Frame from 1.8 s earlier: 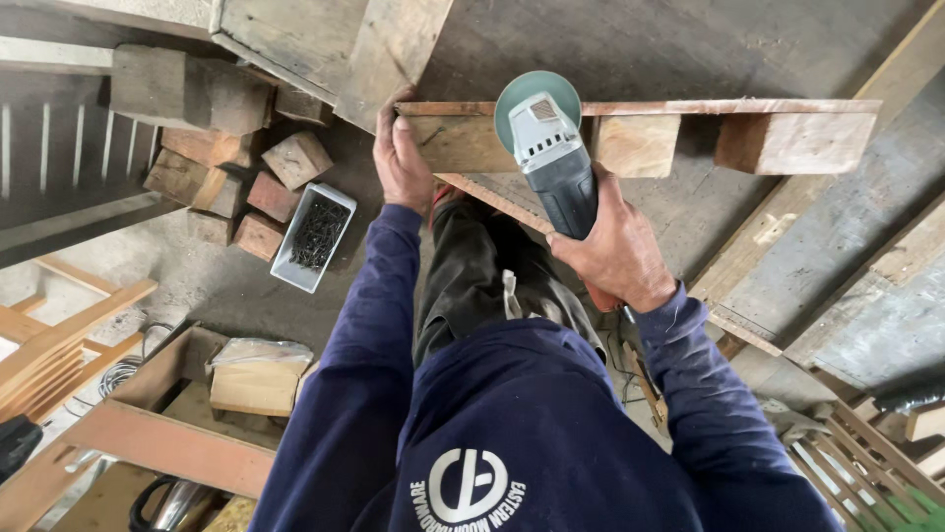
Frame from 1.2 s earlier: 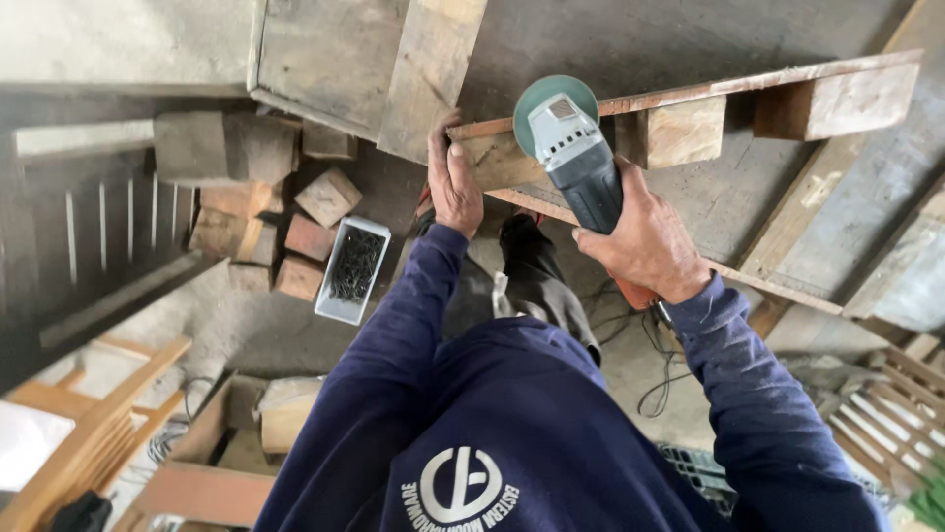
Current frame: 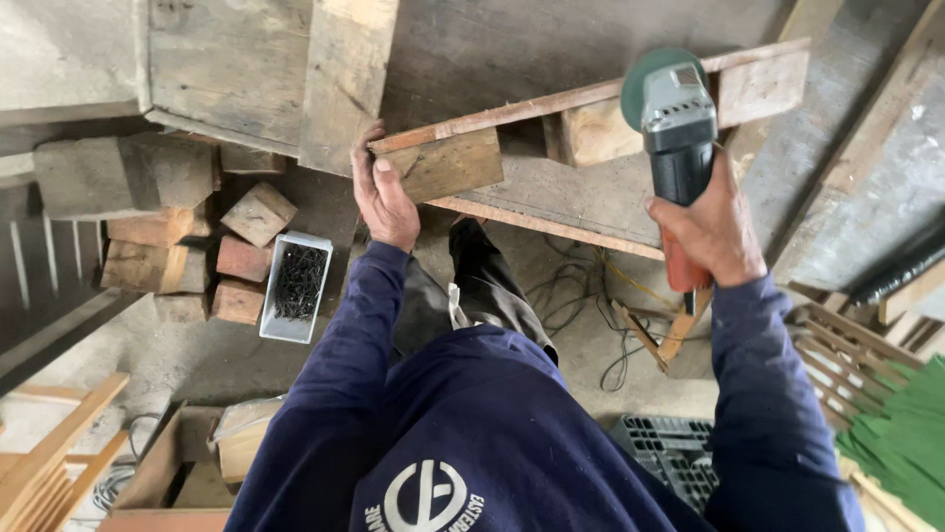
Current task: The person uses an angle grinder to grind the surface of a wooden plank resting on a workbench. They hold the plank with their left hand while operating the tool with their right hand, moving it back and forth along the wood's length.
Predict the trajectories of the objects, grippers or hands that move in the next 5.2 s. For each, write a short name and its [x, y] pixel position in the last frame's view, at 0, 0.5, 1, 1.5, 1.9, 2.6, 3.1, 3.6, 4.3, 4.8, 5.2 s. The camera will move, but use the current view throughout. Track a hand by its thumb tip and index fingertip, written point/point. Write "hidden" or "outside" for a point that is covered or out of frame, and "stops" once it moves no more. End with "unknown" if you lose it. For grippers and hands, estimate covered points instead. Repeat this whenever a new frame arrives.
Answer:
angle grinder: [679, 155] [494, 203] [490, 203] [470, 204] [505, 219] [504, 231] [504, 236] [492, 231] [446, 202] [459, 194] [459, 192]
left hand: [383, 160]/[379, 128] [427, 222]/[389, 131] [424, 215]/[389, 126] [413, 216]/[393, 134] [422, 212]/[389, 131] [388, 203]/[370, 108] [420, 184]/[382, 90] [406, 177]/[371, 73] [408, 190]/[381, 85] [401, 189]/[385, 92] [399, 189]/[381, 88]
right hand: [651, 206]/[690, 161] [496, 263]/[523, 185] [488, 259]/[522, 191] [470, 266]/[506, 195] [489, 273]/[525, 219] [480, 285]/[512, 226] [476, 288]/[513, 240] [461, 285]/[505, 230] [434, 255]/[482, 190] [451, 249]/[495, 182] [452, 247]/[494, 180]

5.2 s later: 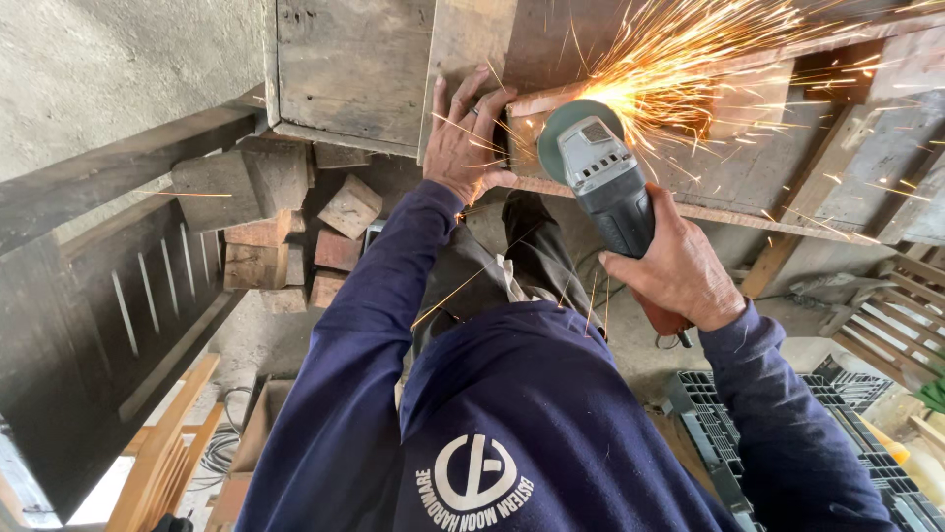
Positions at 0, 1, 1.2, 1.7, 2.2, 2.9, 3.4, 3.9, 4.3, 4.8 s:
angle grinder: [610, 199] [602, 221] [599, 210] [605, 223] [589, 227] [612, 222] [610, 222] [597, 224] [590, 214] [609, 222]
left hand: [524, 191]/[512, 89] [528, 196]/[508, 90] [532, 197]/[508, 91] [516, 176]/[488, 98] [628, 261]/[624, 235] [646, 247]/[644, 231] [644, 240]/[639, 226] [631, 240]/[628, 221] [624, 234]/[622, 220] [644, 241]/[639, 221]
right hand: [606, 258]/[646, 184] [601, 277]/[634, 198] [603, 271]/[636, 201] [606, 277]/[633, 203] [598, 294]/[618, 217] [623, 317]/[641, 216] [622, 315]/[639, 216] [613, 314]/[626, 210] [610, 307]/[619, 208] [621, 312]/[635, 211]

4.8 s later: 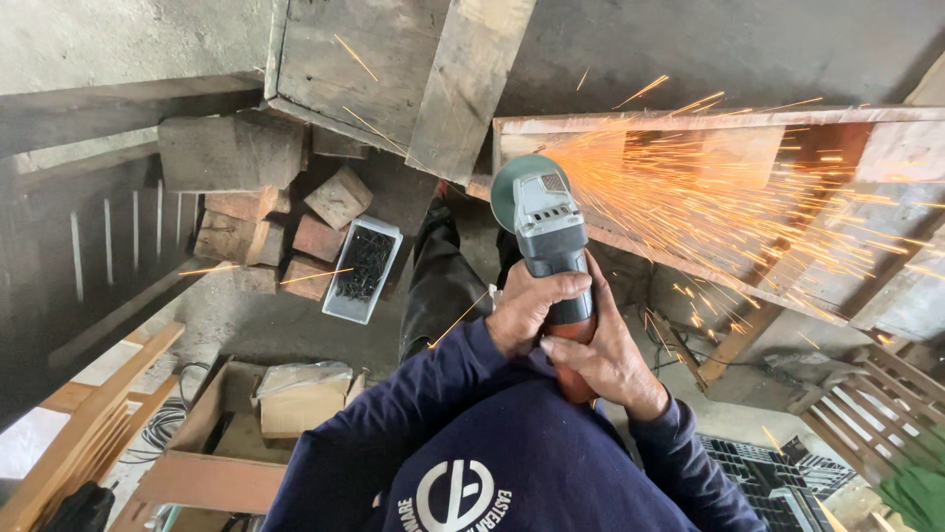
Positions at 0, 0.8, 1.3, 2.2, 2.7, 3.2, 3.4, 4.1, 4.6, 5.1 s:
angle grinder: [552, 253] [545, 247] [539, 258] [562, 258] [582, 237] [591, 246] [602, 234] [615, 236] [618, 247] [608, 253]
left hand: [582, 277]/[583, 258] [572, 277]/[575, 265] [569, 276]/[570, 256] [591, 279]/[594, 260] [608, 265]/[611, 251] [622, 272]/[624, 256] [627, 265]/[629, 253] [642, 269]/[642, 256] [648, 275]/[646, 261] [633, 289]/[628, 276]
right hand: [547, 343]/[580, 247] [545, 342]/[576, 251] [540, 346]/[570, 248] [555, 346]/[589, 247] [568, 329]/[611, 241] [577, 338]/[620, 243] [586, 324]/[624, 244] [594, 327]/[641, 244] [596, 333]/[647, 247] [591, 344]/[631, 258]

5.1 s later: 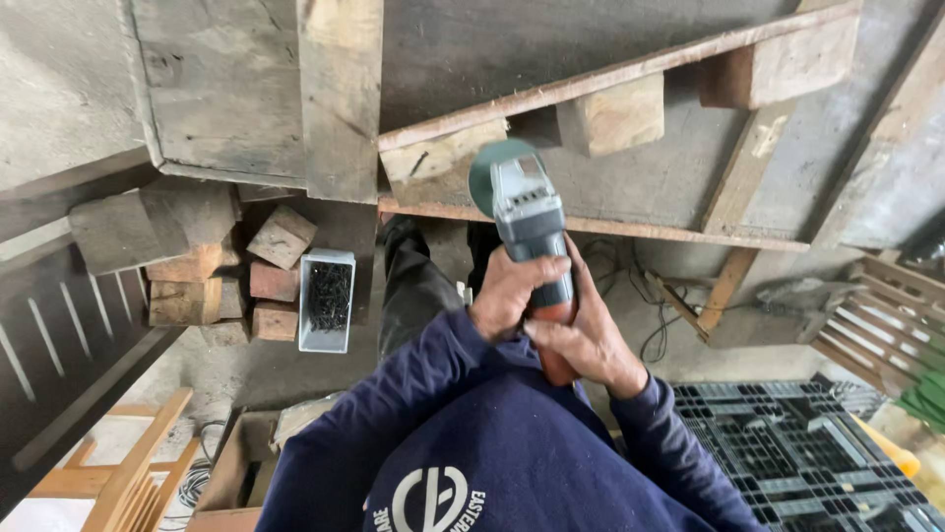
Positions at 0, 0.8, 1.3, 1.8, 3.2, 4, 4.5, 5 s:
angle grinder: [532, 236] [465, 260] [476, 260] [519, 254] [501, 238] [487, 229] [481, 230] [448, 237]
left hand: [562, 266]/[560, 254] [492, 289]/[500, 266] [503, 289]/[509, 266] [544, 287]/[548, 265] [523, 263]/[535, 242] [509, 255]/[521, 234] [500, 254]/[519, 240] [469, 262]/[485, 243]
right hand: [530, 329]/[558, 236] [487, 344]/[505, 248] [493, 342]/[516, 247] [526, 339]/[552, 247] [507, 325]/[534, 229] [494, 317]/[521, 220] [488, 316]/[517, 221] [471, 325]/[493, 226]

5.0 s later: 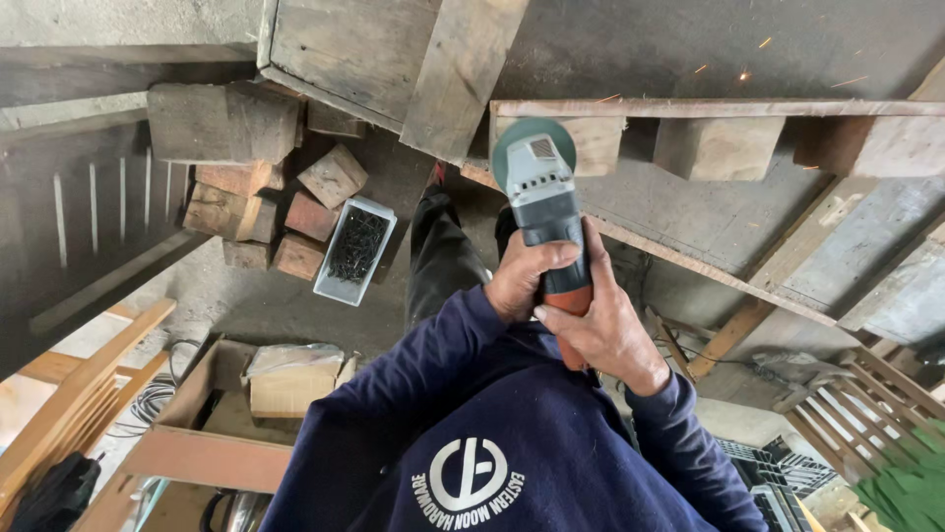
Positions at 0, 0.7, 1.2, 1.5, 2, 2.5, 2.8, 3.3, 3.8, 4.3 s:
angle grinder: [546, 219] [565, 217] [576, 201] [646, 203] [746, 214] [720, 273] [673, 270] [560, 249] [573, 255] [538, 259]
left hand: [567, 250]/[582, 235] [593, 248]/[597, 235] [598, 233]/[607, 220] [674, 235]/[677, 220] [768, 250]/[765, 238] [743, 311]/[737, 296] [696, 313]/[692, 293] [587, 284]/[585, 263] [596, 295]/[601, 272] [563, 294]/[571, 271]
right hand: [546, 314]/[593, 220] [551, 312]/[601, 223] [572, 303]/[621, 203] [624, 302]/[686, 208] [711, 304]/[782, 225] [690, 350]/[743, 282] [647, 359]/[703, 277] [559, 343]/[594, 248] [561, 344]/[611, 257] [533, 349]/[578, 257]

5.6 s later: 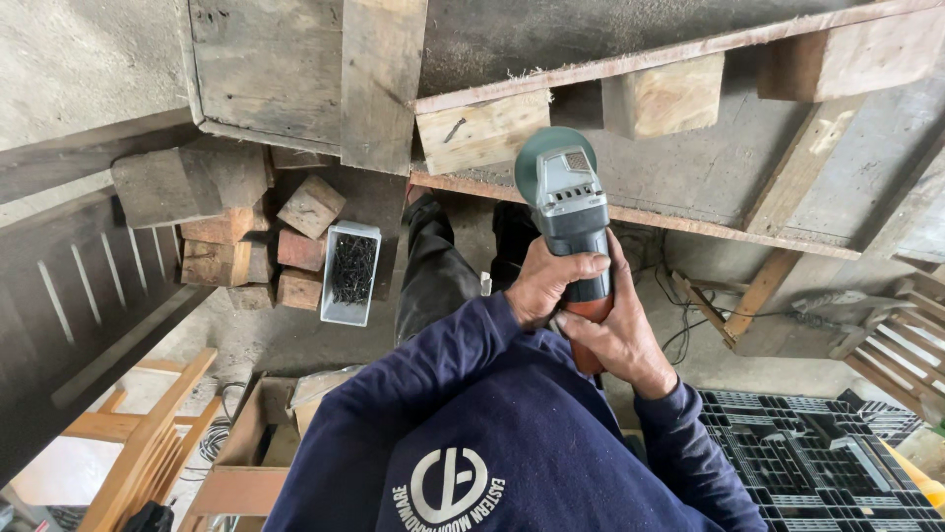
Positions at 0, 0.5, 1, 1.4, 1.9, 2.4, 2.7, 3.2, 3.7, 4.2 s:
angle grinder: [571, 225] [557, 206] [541, 226] [638, 230] [728, 221] [714, 222] [732, 202] [698, 200] [669, 221] [764, 208]
left hand: [600, 264]/[601, 246] [588, 241]/[590, 224] [572, 261]/[577, 242] [659, 277]/[659, 262] [752, 267]/[749, 245] [752, 263]/[747, 244] [760, 241]/[746, 221] [732, 236]/[719, 219] [704, 266]/[691, 249] [778, 254]/[768, 229]
right hand: [563, 319]/[605, 229] [552, 309]/[591, 211] [543, 327]/[582, 228] [623, 323]/[672, 242] [709, 312]/[754, 234] [705, 314]/[751, 225] [725, 300]/[766, 206] [682, 296]/[718, 207] [659, 320]/[687, 232] [746, 305]/[811, 212]

